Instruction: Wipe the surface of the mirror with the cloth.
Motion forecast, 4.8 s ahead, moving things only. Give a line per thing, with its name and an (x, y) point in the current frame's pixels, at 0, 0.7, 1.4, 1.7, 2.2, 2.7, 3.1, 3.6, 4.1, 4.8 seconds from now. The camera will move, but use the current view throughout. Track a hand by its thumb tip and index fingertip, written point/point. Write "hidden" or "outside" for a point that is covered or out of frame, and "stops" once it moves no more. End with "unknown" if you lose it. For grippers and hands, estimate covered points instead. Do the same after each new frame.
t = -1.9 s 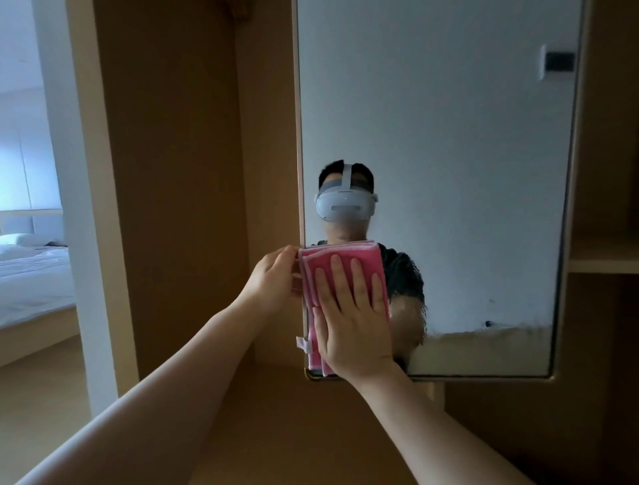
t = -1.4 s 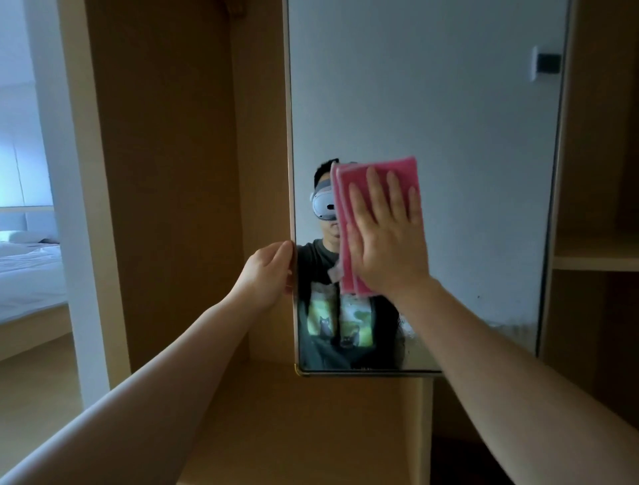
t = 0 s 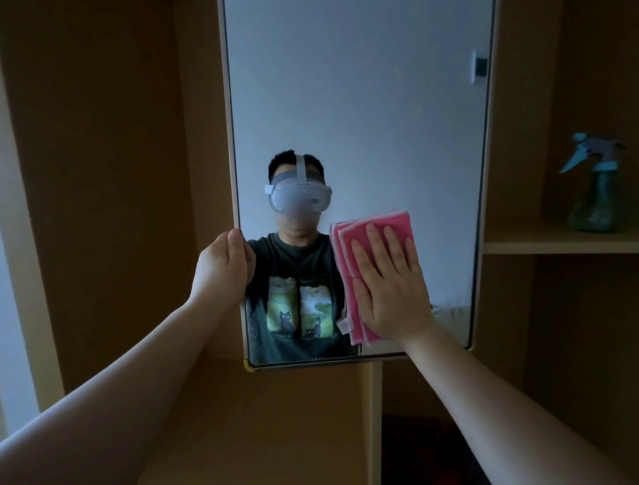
pink cleaning cloth: (377, 274) (441, 236) (431, 307) (382, 315) (309, 328) (276, 346) (283, 359) (276, 208) outside outside
left hand: (231, 225)/(247, 257) (230, 227)/(249, 256) (231, 226)/(245, 258) (232, 225)/(244, 257) (232, 225)/(243, 256) (232, 227)/(244, 259) (231, 229)/(246, 259) (228, 112)/(240, 113) outside outside
right hand: (355, 273)/(356, 234) (419, 230)/(434, 193) (406, 305)/(427, 271) (357, 317)/(378, 280) (280, 347)/(291, 304) (267, 380)/(248, 345) (265, 388)/(262, 376) (279, 160)/(273, 186) outside outside

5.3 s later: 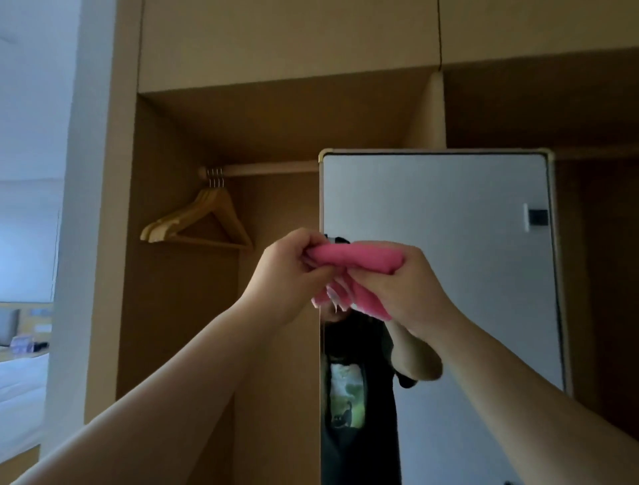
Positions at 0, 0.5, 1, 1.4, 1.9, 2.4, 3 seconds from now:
pink cleaning cloth: (355, 272) (373, 109) (354, 160) (382, 162) (415, 159) (453, 154) (497, 151)
left hand: (339, 268)/(334, 253) (317, 206)/(316, 190) (328, 214)/(328, 212) (316, 221)/(322, 218) unknown
right hand: (349, 264)/(328, 250) (370, 100)/(364, 117) (364, 158)/(359, 168) (396, 158)/(387, 167) (428, 153)/(409, 155) (457, 153)/(446, 165) (512, 155)/(487, 155)

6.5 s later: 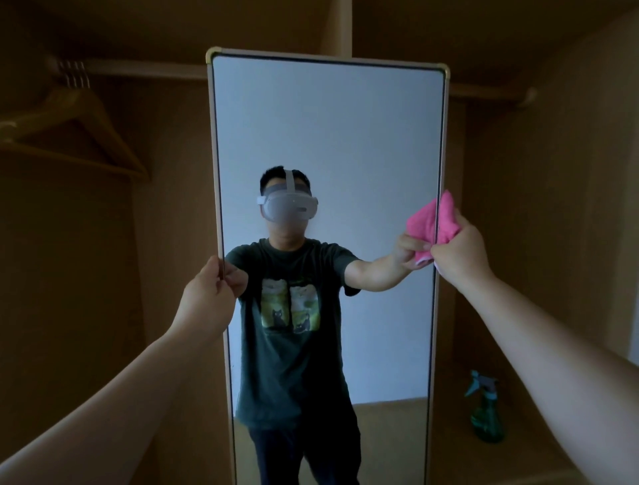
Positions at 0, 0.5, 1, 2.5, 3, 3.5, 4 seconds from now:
pink cleaning cloth: (442, 223) (441, 249) (440, 284) (436, 359) (436, 383) (434, 404) (434, 422)
right hand: (432, 243)/(433, 209) (430, 264)/(439, 228) (426, 301)/(433, 257) (428, 380)/(431, 344) (434, 403)/(427, 366) (432, 428)/(424, 403) (435, 453)/(425, 429)

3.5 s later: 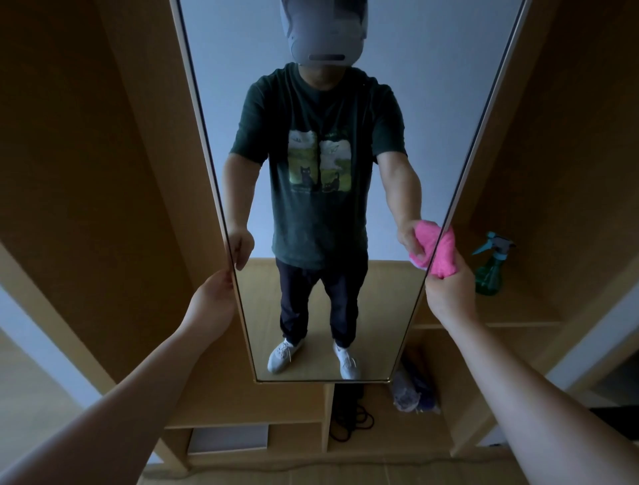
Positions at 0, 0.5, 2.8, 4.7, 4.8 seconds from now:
pink cleaning cloth: (440, 252) (435, 268) (413, 341) (375, 373) (352, 353)
left hand: (236, 286)/(246, 277) (224, 323)/(242, 296) (251, 372)/(251, 340) (246, 361)/(253, 353) (255, 339)/(266, 332)
right hand: (432, 272)/(429, 251) (428, 293)/(424, 274) (412, 362)/(404, 344) (381, 386)/(375, 375) (357, 362)/(355, 355)

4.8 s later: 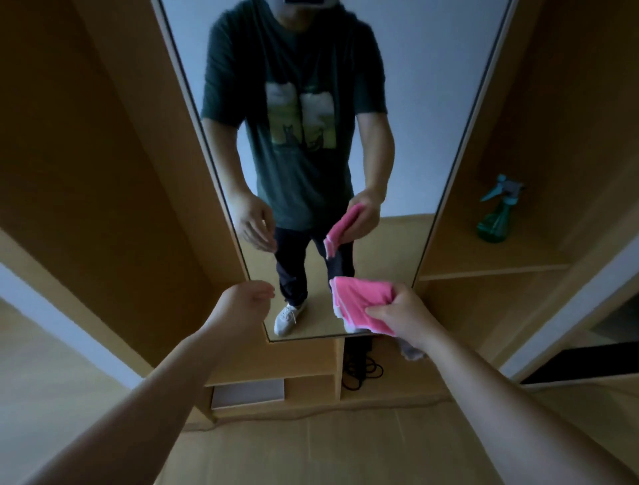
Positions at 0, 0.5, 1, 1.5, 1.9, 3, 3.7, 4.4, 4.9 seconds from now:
pink cleaning cloth: (361, 304) (277, 188) outside outside outside outside outside outside outside
left hand: (263, 297)/(273, 290) (271, 186)/(260, 172) outside outside unknown
right hand: (367, 312)/(365, 306) (270, 189)/(272, 181) outside outside unknown

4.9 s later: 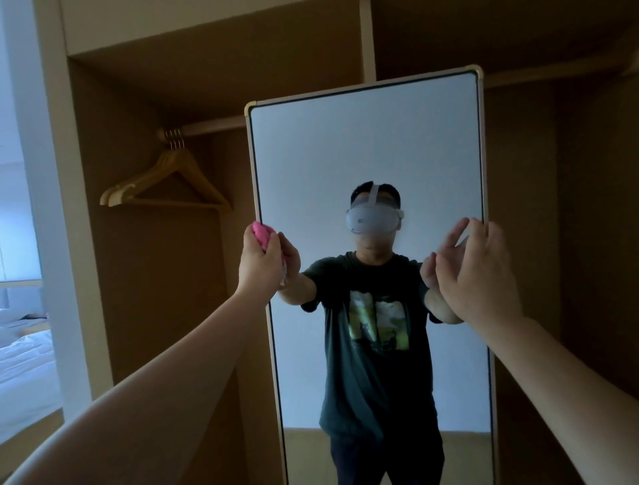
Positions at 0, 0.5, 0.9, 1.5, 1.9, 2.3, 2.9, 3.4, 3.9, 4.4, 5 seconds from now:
pink cleaning cloth: (263, 238) (266, 263) (268, 282) (271, 310) (272, 327) (275, 346) (276, 369) (280, 403) (283, 433) (286, 460) outside
left hand: (275, 233)/(268, 225) (273, 251)/(274, 251) (276, 272)/(280, 269) (280, 317)/(272, 293) (282, 336)/(270, 308) (286, 364)/(272, 326) (283, 392)/(277, 356) (284, 429)/(286, 392) (291, 452)/(286, 418) (294, 476)/(289, 446) outside/(292, 468)
right hand: (439, 252)/(468, 222) (441, 280)/(466, 251) (442, 303)/(466, 274) (448, 340)/(471, 309) (455, 360)/(485, 324) (459, 378)/(488, 344) (460, 402)/(491, 365) (461, 427)/(495, 392) (464, 461)/(500, 424) outside/(504, 464) outside

